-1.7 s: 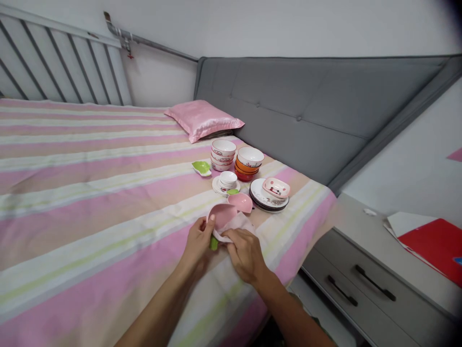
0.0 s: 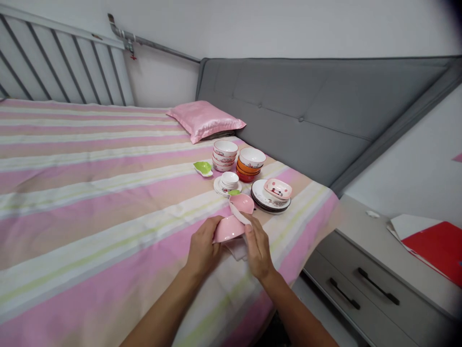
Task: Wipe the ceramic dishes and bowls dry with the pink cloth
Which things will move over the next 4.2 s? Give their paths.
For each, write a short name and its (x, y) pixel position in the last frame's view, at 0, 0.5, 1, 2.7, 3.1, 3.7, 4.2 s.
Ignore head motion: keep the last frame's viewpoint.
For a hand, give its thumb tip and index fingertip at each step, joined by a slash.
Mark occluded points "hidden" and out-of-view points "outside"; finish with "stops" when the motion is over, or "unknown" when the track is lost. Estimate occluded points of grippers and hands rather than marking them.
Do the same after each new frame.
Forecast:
pink strawberry-shaped bowl: (230, 229) (222, 236) (228, 228) (226, 224) (232, 222) (226, 229) (226, 226)
pale pink cloth: (240, 235) (228, 228) (241, 238) (237, 245) (240, 249) (235, 242) (236, 242)
left hand: (221, 234)/(225, 221) (222, 237)/(226, 230) (224, 236)/(228, 221) unknown
right hand: (248, 226)/(237, 210) (231, 244)/(218, 226) (255, 226)/(238, 214) (239, 229)/(234, 227) (246, 223)/(239, 220) (247, 233)/(236, 216) (247, 230)/(239, 213)

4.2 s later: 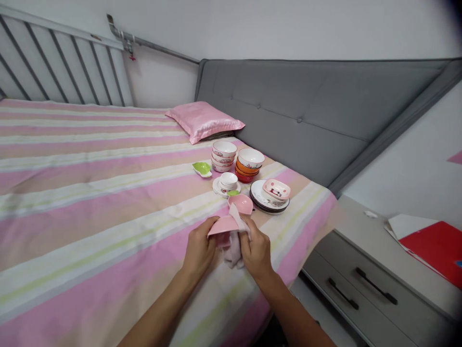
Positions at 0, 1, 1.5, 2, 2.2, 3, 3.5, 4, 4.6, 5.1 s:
pink strawberry-shaped bowl: (224, 227) (233, 226) (227, 219) (232, 218) (239, 222) (228, 217) (212, 215) (212, 218) (217, 224) (210, 236)
pale pink cloth: (235, 243) (246, 233) (242, 223) (252, 215) (257, 211) (242, 236) (241, 229) (238, 238) (242, 220) (232, 225)
left hand: (211, 238)/(224, 221) (225, 224)/(229, 223) (219, 222)/(226, 213) (236, 232)/(243, 228) (243, 241)/(251, 233) (223, 234)/(228, 230) (192, 211)/(196, 197) (193, 210)/(203, 201) (201, 213)/(213, 206) (200, 213)/(217, 213)
right hand: (245, 231)/(238, 214) (252, 234)/(247, 215) (245, 233)/(246, 207) unknown

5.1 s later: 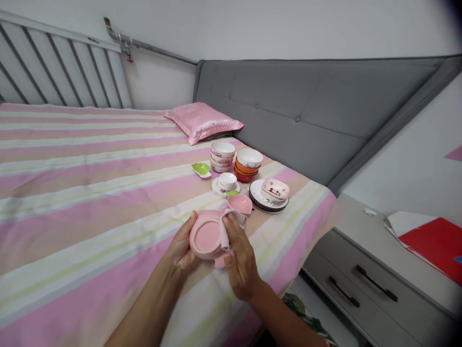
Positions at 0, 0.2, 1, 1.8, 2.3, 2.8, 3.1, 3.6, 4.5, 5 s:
pink strawberry-shaped bowl: (209, 236) (209, 242) (216, 256) (215, 246) (202, 232) (199, 222) (202, 216) (212, 214) (221, 243) (222, 256)
pale pink cloth: (230, 225) (227, 227) (222, 233) (226, 227) (218, 231) (217, 228) (222, 225) (229, 223) (234, 227) (228, 232)
left hand: (199, 213)/(216, 213) (204, 217)/(212, 220) (215, 225)/(225, 236) (208, 215)/(224, 219) (194, 211)/(212, 210) (191, 212)/(210, 210) (190, 212)/(218, 216) (197, 213)/(222, 211) (212, 215)/(230, 221) (220, 222)/(226, 231)
right hand: (227, 253)/(225, 220) (228, 255)/(222, 222) (234, 244)/(216, 224) (234, 233)/(221, 220) (224, 242)/(215, 222) (208, 256)/(198, 236) (203, 260)/(195, 238) (212, 252)/(217, 222) (244, 228)/(230, 213) (232, 230)/(219, 221)

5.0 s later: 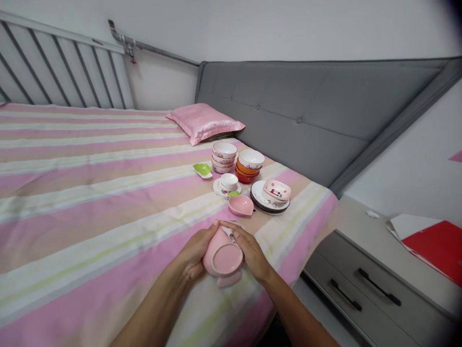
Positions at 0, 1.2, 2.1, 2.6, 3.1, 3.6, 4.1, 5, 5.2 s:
pink strawberry-shaped bowl: (224, 256) (226, 266) (226, 255) (226, 242) (218, 234) (214, 231) (205, 225) (208, 225) (209, 226)
pale pink cloth: (230, 233) (229, 229) (239, 237) (244, 241) (232, 256) (232, 248) stops
left hand: (222, 223)/(228, 232) (230, 229)/(234, 253) (228, 223)/(233, 241) (213, 215)/(223, 223) (197, 213)/(208, 216) (193, 211)/(204, 212) (182, 212)/(194, 209) (187, 211)/(200, 206) (188, 211)/(203, 208)
right hand: (234, 231)/(221, 222) (228, 235)/(234, 236) unknown

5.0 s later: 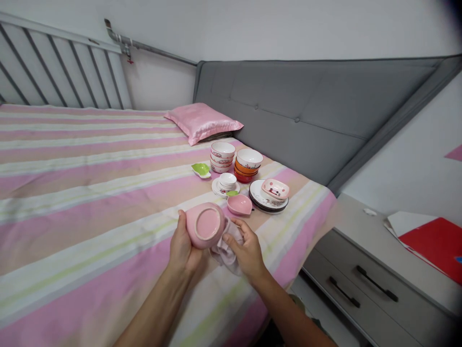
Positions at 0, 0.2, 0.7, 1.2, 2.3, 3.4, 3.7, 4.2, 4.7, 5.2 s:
pink strawberry-shaped bowl: (206, 225) (207, 226) (212, 229) (205, 226) (208, 225) (222, 235) (220, 224) (223, 227) (226, 232) (225, 225)
pale pink cloth: (228, 248) (230, 248) (233, 250) (229, 250) (230, 250) (241, 254) (236, 249) stops
left hand: (185, 211)/(198, 206) (186, 211)/(201, 207) (192, 211)/(204, 209) (185, 211)/(195, 208) (187, 212)/(199, 208) (214, 217)/(219, 214) (208, 214)/(212, 208) (217, 221)/(219, 213) (224, 227)/(225, 218) (218, 221)/(217, 212)
right hand: (225, 234)/(229, 221) (228, 231)/(230, 223) (237, 223)/(236, 230) (227, 232)/(226, 228) (226, 232)/(227, 221) (244, 218)/(241, 219) (248, 217)/(239, 214) (243, 219)/(238, 215) stops

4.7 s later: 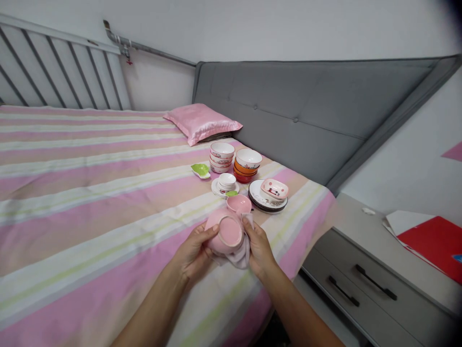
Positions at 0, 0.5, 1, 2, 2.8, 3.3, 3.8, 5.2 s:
pink strawberry-shaped bowl: (225, 232) (224, 226) (222, 223) (224, 226) (221, 221) (221, 221) (226, 224) (224, 218)
pale pink cloth: (240, 252) (239, 250) (238, 247) (236, 253) (231, 253) (231, 254) (235, 252) (231, 251)
left hand: (223, 227)/(224, 218) (217, 221)/(217, 212) (212, 219)/(214, 209) (216, 221)/(217, 215) (213, 219)/(212, 208) (214, 220)/(211, 207) (212, 220)/(219, 212) (220, 223)/(220, 210)
right hand: (244, 217)/(239, 216) (244, 218)/(236, 215) (253, 214)/(237, 211) (245, 219)/(234, 214) (243, 225)/(232, 217) (238, 227)/(234, 216) (246, 221)/(236, 212) (239, 226)/(243, 207)

